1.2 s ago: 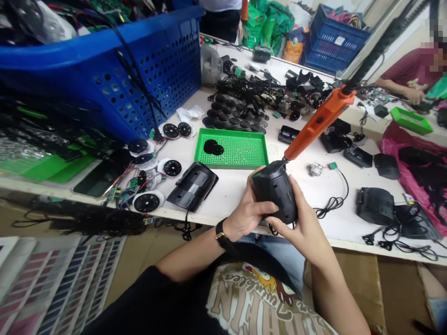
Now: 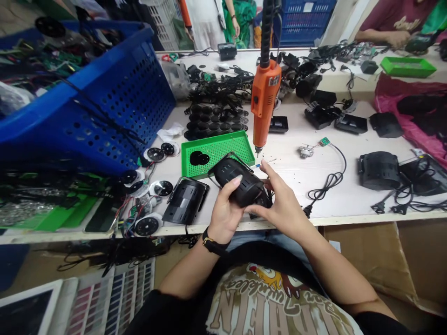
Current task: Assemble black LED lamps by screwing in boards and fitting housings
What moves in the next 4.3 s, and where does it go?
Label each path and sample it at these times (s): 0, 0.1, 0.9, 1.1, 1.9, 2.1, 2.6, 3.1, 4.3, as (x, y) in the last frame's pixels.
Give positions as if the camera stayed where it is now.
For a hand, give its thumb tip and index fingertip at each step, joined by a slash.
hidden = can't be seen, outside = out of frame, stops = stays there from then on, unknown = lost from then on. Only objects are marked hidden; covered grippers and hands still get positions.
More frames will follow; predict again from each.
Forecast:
black lamp housing with bracket and cord: (239, 181) (236, 180) (240, 179) (240, 178) (250, 193) (254, 192) (260, 200) (264, 200) (258, 182)
left hand: (240, 176)/(242, 172) (237, 175)/(240, 171) (243, 177)/(239, 171) (244, 179)/(241, 173) (259, 195)/(246, 178) (266, 204)/(257, 185) (267, 213)/(258, 184) (270, 216)/(253, 176) (258, 184)/(256, 174)
right hand: (246, 206)/(258, 160) (249, 201)/(260, 165) (267, 189)/(261, 191) (268, 188)/(266, 195) (266, 190)/(256, 184) (264, 197)/(260, 190) (265, 199)/(264, 186) (262, 192)/(258, 180) (276, 171)/(278, 160)

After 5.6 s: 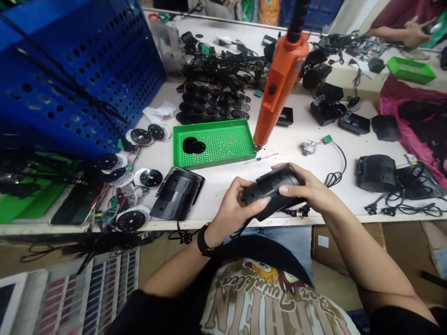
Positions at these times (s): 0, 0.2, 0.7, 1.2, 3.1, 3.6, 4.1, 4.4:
black lamp housing with bracket and cord: (274, 192) (276, 187) (272, 178) (270, 162) (258, 197) (286, 198) (373, 193) (376, 178)
left hand: (269, 202)/(256, 189) (260, 188)/(256, 182) (253, 183)/(256, 179) (257, 174)/(252, 165) (251, 196)/(240, 174) (306, 215)/(283, 183) (334, 184)/(316, 182) (359, 176)/(348, 173)
right hand: (279, 189)/(275, 169) (275, 164)/(269, 157) (266, 164)/(259, 160) (282, 188)/(269, 165) (345, 199)/(335, 178) (322, 191)/(312, 175) (388, 223)/(385, 196) (377, 230)/(380, 217)

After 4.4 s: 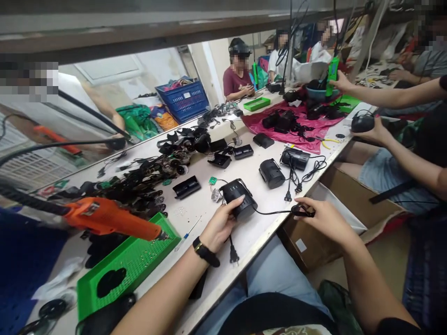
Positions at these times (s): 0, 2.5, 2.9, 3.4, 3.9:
black lamp housing with bracket and cord: (239, 199) (200, 208) stops
black lamp housing with bracket and cord: (105, 318) outside (132, 325) (138, 324) (137, 325)
left hand: (245, 196)/(243, 197) outside/(110, 328) (166, 319)/(141, 296) (133, 314)/(153, 289) (131, 316)/(156, 286)
right hand: (297, 215)/(294, 201) (223, 257)/(223, 222) (175, 317)/(174, 269) (172, 313)/(177, 266) (180, 303)/(172, 272)

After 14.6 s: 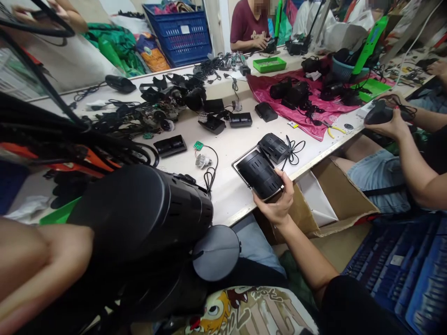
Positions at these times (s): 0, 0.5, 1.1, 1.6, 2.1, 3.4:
black lamp housing with bracket and cord: (259, 174) (255, 165) (283, 139) (292, 136) stops
bunch of black corded lamps: hidden hidden (264, 130) (262, 127) (269, 142) (252, 152)
right hand: (255, 190)/(284, 174) (257, 181)/(265, 161) (287, 148)/(287, 138) (284, 148)/(304, 130) (267, 166)/(291, 152) (265, 162)/(278, 148)

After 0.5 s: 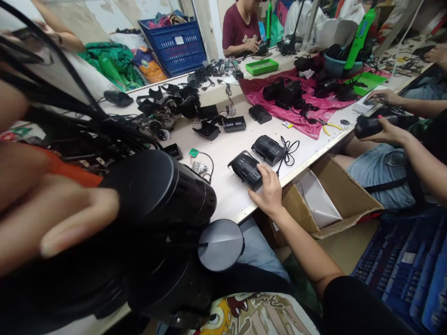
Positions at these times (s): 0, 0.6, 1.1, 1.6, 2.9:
black lamp housing with bracket and cord: (248, 170) (277, 141) (286, 137) stops
bunch of black corded lamps: hidden (246, 137) (250, 132) (258, 147) (246, 156)
right hand: (252, 186)/(257, 165) (281, 150)/(281, 139) (279, 150)/(298, 130) (260, 171)/(283, 155) (258, 166)/(271, 151)

